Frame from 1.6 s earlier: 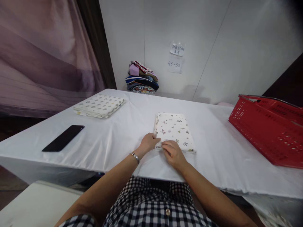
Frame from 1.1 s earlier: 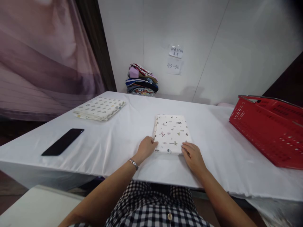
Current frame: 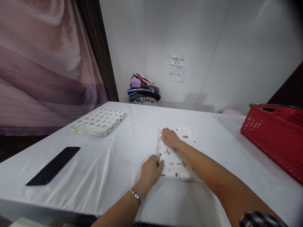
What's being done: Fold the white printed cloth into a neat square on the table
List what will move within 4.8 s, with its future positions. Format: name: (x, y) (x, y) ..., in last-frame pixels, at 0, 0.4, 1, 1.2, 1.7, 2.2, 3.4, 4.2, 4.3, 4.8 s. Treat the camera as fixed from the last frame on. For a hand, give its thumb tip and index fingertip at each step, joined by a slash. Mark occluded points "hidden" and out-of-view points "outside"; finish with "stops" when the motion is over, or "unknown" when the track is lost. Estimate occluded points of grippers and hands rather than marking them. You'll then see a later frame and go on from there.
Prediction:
folded white cloth with small plant prints: (178, 152) (177, 152) (177, 151) (177, 151) (180, 151) (179, 150) (183, 147) (187, 145) (187, 145) (186, 141)
left hand: (161, 161)/(158, 167) (161, 161)/(158, 166) (161, 160)/(158, 166) (161, 161)/(157, 166) (163, 148)/(158, 142) (164, 140)/(157, 138) (172, 159)/(166, 148) (159, 138)/(167, 133) (158, 138)/(166, 133) (165, 153)/(165, 148)
right hand: (161, 137)/(161, 133) (159, 136)/(159, 131) (156, 141)/(157, 135) (159, 142)/(159, 135) (195, 146)/(198, 138) (191, 143)/(194, 138) (205, 146)/(209, 139) (191, 178)/(184, 163) (194, 177)/(186, 163) (224, 160)/(221, 154)

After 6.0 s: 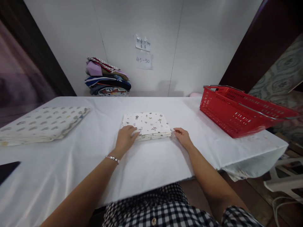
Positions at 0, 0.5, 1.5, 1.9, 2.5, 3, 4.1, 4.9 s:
left hand: (138, 132)/(138, 130) (165, 134)/(166, 134) (168, 133)/(169, 133) (168, 133)/(169, 133) (164, 132)/(167, 131) (165, 132)/(169, 133) (168, 133)/(169, 134) (164, 134)/(165, 134)
right hand: (174, 132)/(173, 130) (171, 134)/(169, 131) (172, 135)/(171, 135) (170, 135)/(171, 135) (171, 134)/(171, 136) (171, 134)/(170, 136) (170, 135)/(170, 135) (170, 135)/(168, 133)

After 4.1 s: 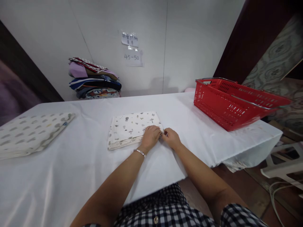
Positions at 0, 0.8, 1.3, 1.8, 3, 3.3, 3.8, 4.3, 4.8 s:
left hand: (160, 133)/(161, 134) (156, 134)/(157, 134) (150, 135)/(150, 136) (150, 133)/(149, 136) (151, 133)/(151, 136) (151, 134)/(151, 137) (151, 138)/(151, 139) (124, 143)/(125, 144) (109, 141)/(106, 149)
right hand: (163, 135)/(163, 135) (163, 134)/(161, 133) (162, 134)/(159, 132) (161, 134)/(158, 132) (158, 134)/(155, 133) (161, 133)/(159, 133) (163, 135)/(161, 134) stops

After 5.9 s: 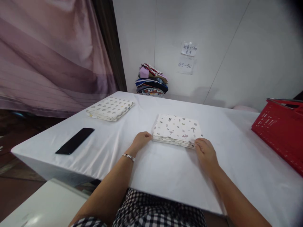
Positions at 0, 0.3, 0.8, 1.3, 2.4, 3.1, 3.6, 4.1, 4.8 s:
right hand: (197, 144)/(194, 143) (164, 136)/(162, 136) (158, 136)/(155, 136) stops

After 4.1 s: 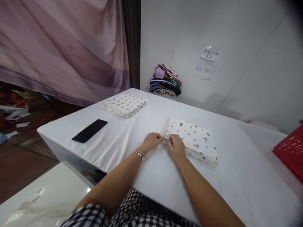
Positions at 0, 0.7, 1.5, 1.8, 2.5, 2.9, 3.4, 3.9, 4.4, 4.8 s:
left hand: (163, 139)/(161, 141) (163, 140)/(162, 142) (162, 141)/(161, 143) (164, 138)/(160, 143) (163, 138)/(160, 142) (163, 138)/(171, 133) (177, 143)/(178, 143) (177, 145)/(178, 147) (187, 157)/(190, 144) (178, 148)/(186, 143)
right hand: (170, 140)/(167, 138) (168, 140)/(166, 138) (167, 140)/(165, 140) (167, 141)/(164, 140) (200, 154)/(196, 150) (209, 158)/(204, 153) (197, 152)/(193, 149) (198, 155)/(193, 152) (198, 155)/(193, 151) (183, 154)/(182, 142)

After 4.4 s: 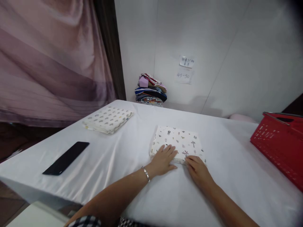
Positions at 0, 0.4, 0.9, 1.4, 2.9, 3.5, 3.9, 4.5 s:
folded white cloth with small plant prints: (178, 144) (177, 145) (176, 142) (176, 142) (177, 144) (175, 144) (175, 143) (185, 141)
left hand: (177, 166)/(178, 151) (168, 157)/(174, 150) (162, 152)/(163, 148) (166, 144)/(167, 141) (158, 134)/(155, 137) (157, 129)/(155, 132) (159, 131)/(156, 133) (168, 135)/(161, 132)
right hand: (187, 161)/(182, 157) (174, 163)/(172, 150) (183, 148)/(183, 139) (180, 156)/(178, 148) unknown

